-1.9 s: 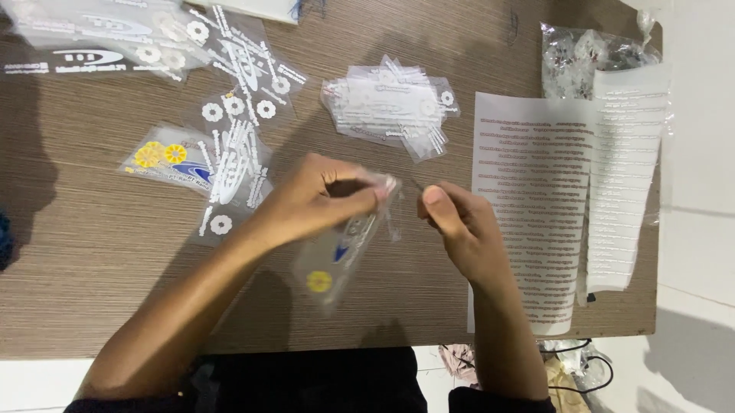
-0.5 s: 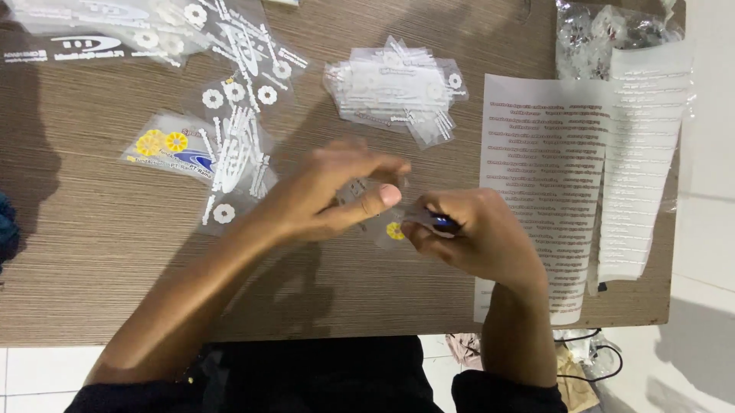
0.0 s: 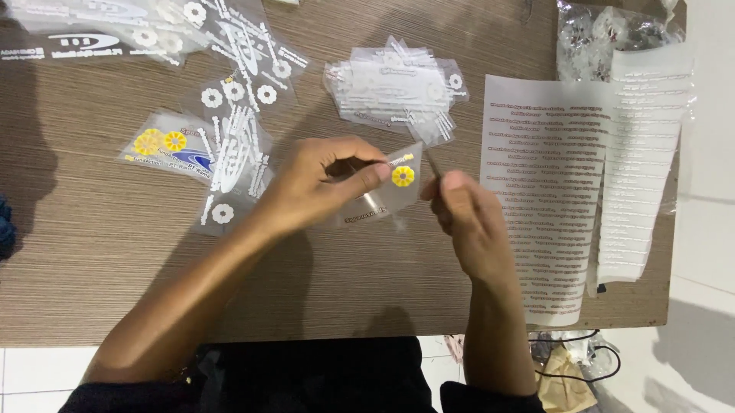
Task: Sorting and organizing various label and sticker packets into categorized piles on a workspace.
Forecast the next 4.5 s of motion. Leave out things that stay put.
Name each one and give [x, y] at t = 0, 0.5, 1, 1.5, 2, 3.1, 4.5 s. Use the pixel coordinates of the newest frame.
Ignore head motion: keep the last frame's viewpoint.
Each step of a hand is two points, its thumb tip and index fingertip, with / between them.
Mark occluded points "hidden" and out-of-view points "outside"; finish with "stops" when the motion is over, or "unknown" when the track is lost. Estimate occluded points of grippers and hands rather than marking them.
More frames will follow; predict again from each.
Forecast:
blue-handled thread snips: [436, 174] [425, 174] [423, 176] [444, 179] [489, 151] hidden [392, 107]
clear flower logo label: [377, 187] [378, 188] [377, 197] [375, 201] [402, 156] [391, 80] hidden
left hand: [384, 175]/[391, 170] [383, 166]/[390, 166] [385, 172]/[391, 174] [389, 177]/[392, 177] [360, 165]/[365, 152] [206, 10]/outside [294, 76]/[306, 69]
right hand: [453, 181]/[419, 196] [435, 173]/[414, 204] [431, 170]/[415, 206] [423, 184]/[417, 191] [482, 144]/[456, 149] [391, 109]/[390, 110] [358, 102]/[356, 84]

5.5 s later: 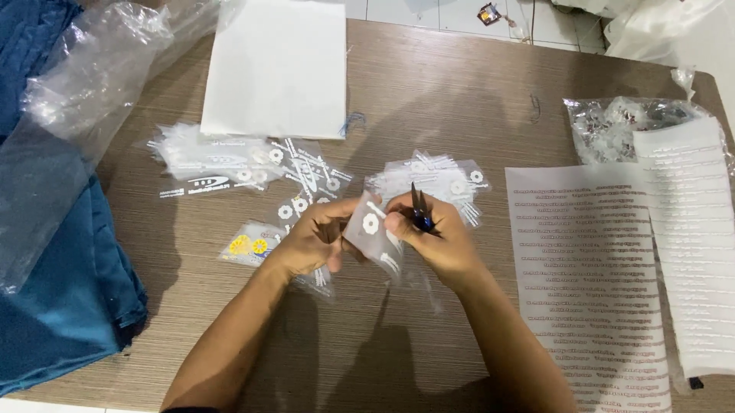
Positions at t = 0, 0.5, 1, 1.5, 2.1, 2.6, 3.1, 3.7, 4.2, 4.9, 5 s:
blue-handled thread snips: [420, 212] [406, 240] [400, 234] [440, 223] [435, 227] [437, 223] [432, 224] [407, 210] [404, 211] [416, 200] [445, 213]
clear flower logo label: [377, 235] [366, 226] [364, 224] [404, 233] [404, 248] [358, 209] [376, 250] [366, 262] [369, 261] [370, 258] [370, 255]
clear flower logo label: hidden hidden hidden [373, 258] [369, 410] stops
left hand: [344, 257]/[371, 197] [367, 254]/[376, 193] [364, 248]/[372, 198] [344, 257]/[373, 222] [391, 281]/[398, 225] [363, 224]/[366, 208] [388, 239]/[391, 227] [384, 224]/[385, 228] [383, 225]/[387, 229] [382, 231]/[386, 231] [381, 225]/[382, 225]
right hand: [388, 217]/[385, 214] [373, 216]/[379, 208] [371, 221]/[376, 210] [414, 200]/[420, 205] [395, 221]/[404, 214] [401, 223]/[403, 220] [398, 235]/[404, 218] [412, 205]/[421, 245] [411, 207]/[417, 245] [421, 196]/[424, 235] [412, 214]/[430, 229]

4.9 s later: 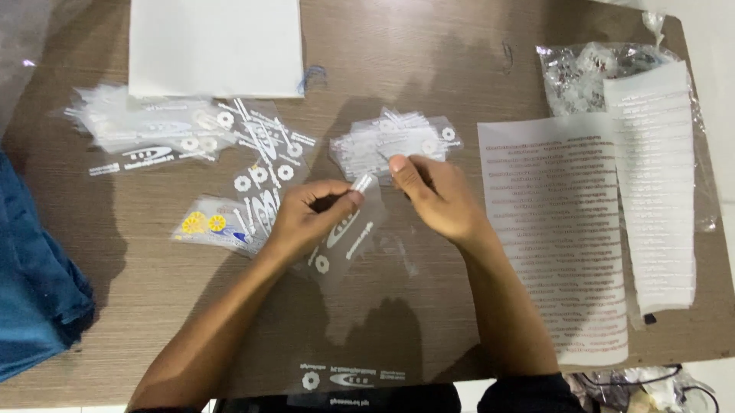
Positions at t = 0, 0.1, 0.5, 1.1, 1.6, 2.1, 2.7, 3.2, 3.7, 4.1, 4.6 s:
blue-handled thread snips: [389, 162] [421, 174] [405, 232] [386, 306] [407, 204] [417, 207] [399, 202] [400, 200] [399, 201] [399, 208] [398, 217]
clear flower logo label: [343, 227] [343, 224] [345, 206] [331, 192] [325, 191] [347, 235] [352, 221] [354, 222] [355, 223] [355, 229] [354, 250]
clear flower logo label: [351, 381] [351, 381] [347, 385] [357, 275] [377, 270] stops
left hand: [355, 198]/[359, 198] [353, 191]/[354, 191] [340, 177]/[346, 181] [315, 158]/[314, 165] [304, 170]/[327, 156] [373, 238]/[375, 206] [369, 208]/[364, 198] [378, 210]/[368, 196] [374, 213]/[369, 207] [369, 221]/[371, 217] [373, 225]/[374, 221]
right hand: [394, 157]/[400, 199] [386, 177]/[406, 192] outside/[334, 380] [374, 334]/[360, 279] [374, 212]/[374, 210] [382, 223]/[392, 222] [401, 198]/[402, 232] [405, 198]/[407, 231] [404, 201]/[406, 233] [405, 207]/[412, 238] [405, 215]/[411, 245]

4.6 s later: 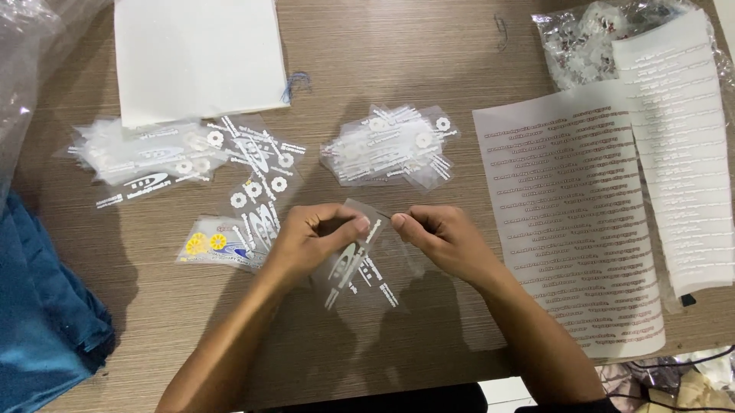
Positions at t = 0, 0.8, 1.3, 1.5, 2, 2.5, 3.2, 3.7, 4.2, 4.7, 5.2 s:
blue-handled thread snips: [390, 219] [388, 223] [385, 225] [384, 225] [383, 226] [377, 230] [368, 234] [394, 202] [409, 219] [450, 183] [498, 159]
clear flower logo label: [348, 258] [358, 267] [358, 269] [359, 269] [359, 270] [361, 278] [357, 291] [364, 281] [369, 275] [386, 210] [412, 153]
left hand: [364, 231]/[367, 226] [382, 229]/[385, 224] [379, 229]/[383, 222] [380, 231]/[384, 225] [381, 233]/[384, 228] [379, 241]/[382, 237] [384, 257]/[377, 264] [385, 242]/[387, 236] [388, 251]/[386, 236] [381, 248]/[377, 219] [314, 176]/[320, 183]
right hand: [397, 217]/[408, 247] [394, 223]/[406, 250] [393, 225]/[402, 247] [394, 225]/[403, 247] [393, 226]/[404, 251] [386, 232]/[395, 249] [376, 234]/[388, 255] [400, 203]/[397, 234] [392, 232]/[391, 233] [427, 185]/[428, 186] [467, 153]/[472, 153]

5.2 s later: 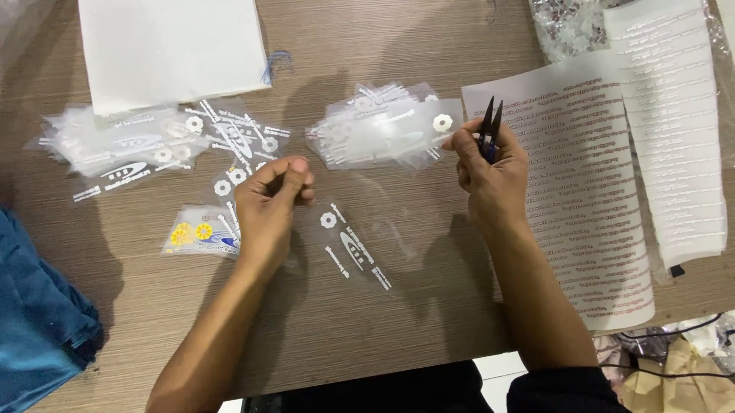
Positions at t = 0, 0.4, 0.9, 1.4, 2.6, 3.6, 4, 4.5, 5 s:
blue-handled thread snips: [489, 135] [489, 141] [422, 233] [446, 201] hidden hidden hidden hidden hidden
clear flower logo label: [402, 132] [402, 128] [339, 208] [353, 178] [361, 141] stops
clear flower logo label: [353, 249] [353, 249] [353, 249] [353, 249] [353, 249] [350, 227] [347, 227] [346, 221] [277, 156]
left hand: [301, 159]/[308, 166] [307, 179]/[298, 136] [280, 194]/[325, 156] [282, 186]/[309, 161] [249, 163]/[305, 130] [323, 223]/[328, 209] [319, 228]/[329, 199] [344, 234]/[352, 212] [268, 167]/[280, 143]
right hand: [458, 130]/[463, 130] [453, 138]/[459, 140] [401, 236]/[401, 208] [412, 177]/[418, 191] [415, 150]/[409, 140] [391, 213]/[364, 197] [393, 210]/[369, 203] [397, 188]/[380, 181] [340, 268]/[319, 255]

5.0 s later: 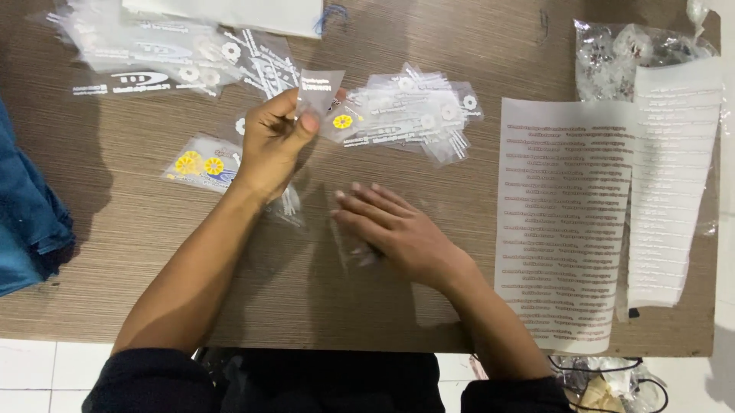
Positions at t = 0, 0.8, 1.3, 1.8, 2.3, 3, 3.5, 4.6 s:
clear flower logo label: [325, 106] [340, 119] [346, 125] [359, 139] [369, 146] [383, 154] [380, 145] [371, 213]
left hand: [321, 112]/[331, 93] [323, 134]/[337, 118] [336, 150]/[345, 109] [354, 165]/[361, 117] [372, 175]/[371, 123] [383, 177]/[396, 120] [376, 173]/[383, 116] [397, 191]/[400, 186]
right hand: [355, 235]/[337, 218] [365, 286]/[340, 255] [378, 340]/[339, 314] [438, 325]/[390, 289] [340, 277]/[321, 251] [251, 346]/[220, 327] outside [453, 217]/[440, 182]

